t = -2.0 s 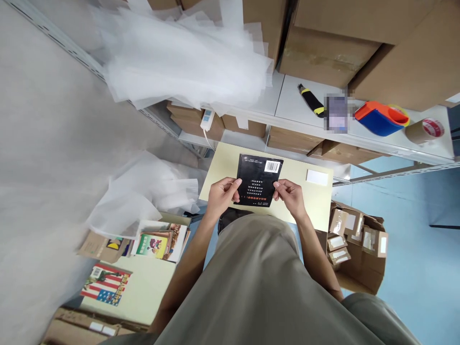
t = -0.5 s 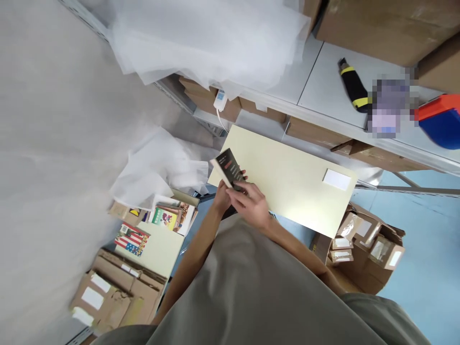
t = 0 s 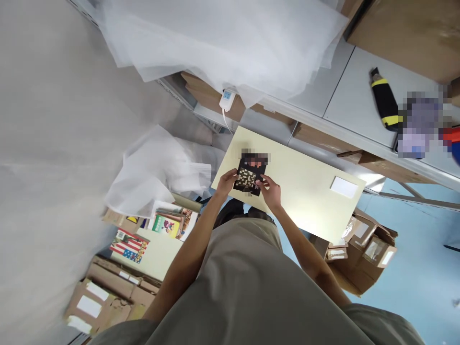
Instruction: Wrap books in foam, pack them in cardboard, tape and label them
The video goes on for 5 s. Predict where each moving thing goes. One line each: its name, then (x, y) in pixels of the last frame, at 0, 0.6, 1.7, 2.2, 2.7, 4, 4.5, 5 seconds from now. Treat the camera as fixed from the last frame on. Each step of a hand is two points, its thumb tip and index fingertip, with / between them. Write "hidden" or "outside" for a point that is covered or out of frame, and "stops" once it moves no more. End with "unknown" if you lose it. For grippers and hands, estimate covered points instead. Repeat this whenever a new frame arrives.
black paperback book: (250, 173) (246, 161) stops
white foam sheet: hidden hidden (202, 7) (206, 9) (209, 23) (291, 190) (291, 196) (288, 193)
left hand: (240, 173)/(239, 169) (236, 157)/(234, 158) (208, 32)/(215, 34) (209, 43)/(216, 50) (181, 26)/(187, 28) (259, 189)/(264, 191) (259, 196)/(263, 194) (259, 199)/(261, 188)
right hand: (258, 180)/(258, 175) (246, 165)/(249, 166) (231, 66)/(238, 70) (239, 59)/(255, 66) (291, 42)/(292, 53) (323, 213)/(325, 213) (320, 213)/(319, 216) (322, 215)/(326, 213)

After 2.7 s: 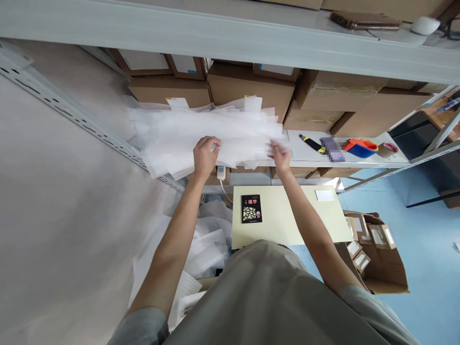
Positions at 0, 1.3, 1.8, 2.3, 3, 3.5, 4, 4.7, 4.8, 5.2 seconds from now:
black paperback book: (251, 209) (251, 209) (251, 209) (251, 209) (251, 209) (251, 208) (251, 208) (268, 211) (286, 212) (309, 218)
white foam sheet: (237, 142) (298, 209) (300, 216) (297, 215) (293, 217) (291, 215) (292, 217) (305, 211) stops
left hand: (216, 146)/(220, 146) (277, 222)/(281, 221) (278, 230)/(280, 228) (280, 234)/(275, 224) (265, 230)/(263, 219) (248, 217)/(242, 213) (248, 215)/(244, 214) (268, 212)/(263, 217) (285, 213)/(279, 219) (307, 225)/(303, 226)
right hand: (273, 138)/(269, 139) (329, 214)/(329, 215) (327, 219)/(327, 222) (329, 219)/(330, 217) (304, 231)/(301, 225) (262, 225)/(263, 229) (263, 224)/(263, 228) (283, 209)/(277, 217) (299, 208)/(291, 215) (322, 214)/(318, 217)

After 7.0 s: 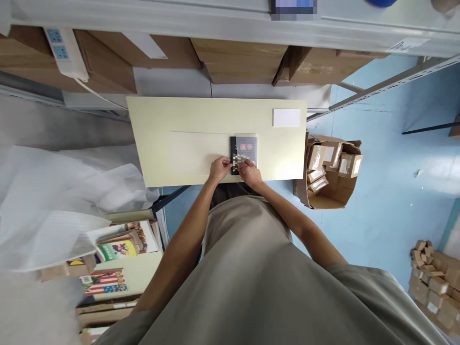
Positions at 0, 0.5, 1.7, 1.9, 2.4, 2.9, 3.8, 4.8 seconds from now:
black paperback book: (244, 154) (245, 155) (237, 151) (233, 154) (219, 155) stops
white foam sheet: (217, 154) (219, 154) (213, 149) (211, 152) (206, 156) (207, 154) (212, 152) (214, 153)
left hand: (232, 164)/(231, 162) (239, 162)/(232, 156) (240, 169)/(240, 162) (236, 169)/(238, 165) (221, 172)/(223, 174) (213, 171)/(215, 172) (226, 167)/(210, 155) (217, 173)/(208, 158)
right hand: (239, 168)/(239, 169) (256, 156)/(256, 155) (239, 146)/(238, 132) (235, 149)/(227, 143) (221, 144)/(217, 134) (212, 145)/(208, 133) (227, 158)/(214, 156) (225, 163)/(230, 162)

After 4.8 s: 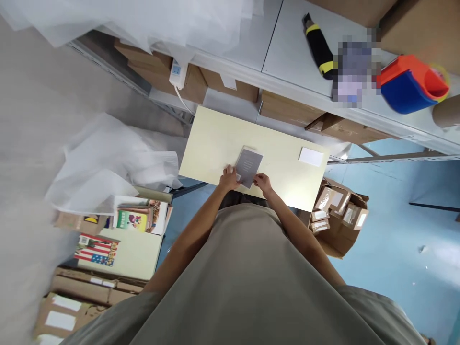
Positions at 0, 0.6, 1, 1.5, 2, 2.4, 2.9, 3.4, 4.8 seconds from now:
black paperback book: (248, 167) (242, 167) (232, 163) (222, 158) stops
white foam sheet: (245, 166) (241, 165) (232, 162) (222, 158) stops
left hand: (240, 183)/(236, 168) (236, 183)/(237, 170) (225, 170)/(230, 166) (212, 159)/(215, 158) (211, 159)/(215, 157) (215, 157)/(219, 158) (208, 149)/(211, 150) (220, 151)/(221, 151) (217, 161)/(216, 159)
right hand: (251, 176)/(255, 177) (243, 173)/(246, 175) (227, 165)/(231, 169) (224, 163)/(231, 164) (222, 160)/(230, 162) (213, 154)/(220, 151) (208, 146)/(213, 143) (219, 146)/(223, 145) (218, 157)/(223, 160)

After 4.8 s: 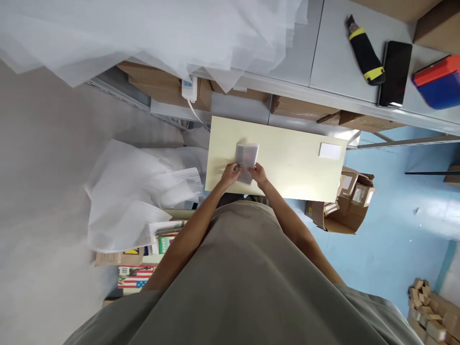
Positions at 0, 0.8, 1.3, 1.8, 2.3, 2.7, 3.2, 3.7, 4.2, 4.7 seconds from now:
black paperback book: (246, 163) (226, 143) stops
white foam sheet: (246, 163) (226, 143) stops
left hand: (242, 169)/(240, 166) (221, 145)/(223, 143) (225, 137)/(222, 129) (319, 125)/(317, 113) (389, 114)/(378, 103) (360, 142)/(344, 132) (219, 259)/(211, 242) outside/(145, 323) outside/(139, 338) outside
right hand: (246, 166)/(250, 167) (230, 148)/(236, 146) (247, 153)/(249, 148) (360, 122)/(347, 119) (395, 78)/(391, 58) (404, 108)/(400, 80) (230, 253)/(218, 236) outside/(136, 337) outside outside

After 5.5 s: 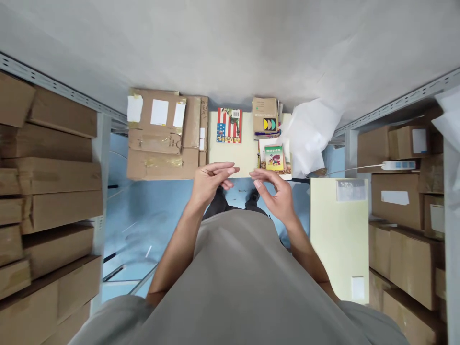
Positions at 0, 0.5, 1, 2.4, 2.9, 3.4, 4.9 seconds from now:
flattened cardboard box with white labels: (157, 122) (157, 122) (154, 124) (280, 163) (333, 253) (360, 268) (359, 255)
left hand: (236, 169)/(232, 166) (150, 152)/(150, 154) (149, 147)/(144, 151) (251, 179)/(248, 172) (350, 240)/(335, 230) (378, 246)/(364, 237) (390, 250)/(374, 239)
right hand: (255, 181)/(252, 171) (160, 161)/(165, 149) (131, 159)/(139, 152) (327, 243)/(329, 233) (347, 297)/(347, 293) (366, 308)/(355, 301) (389, 295)/(371, 278)

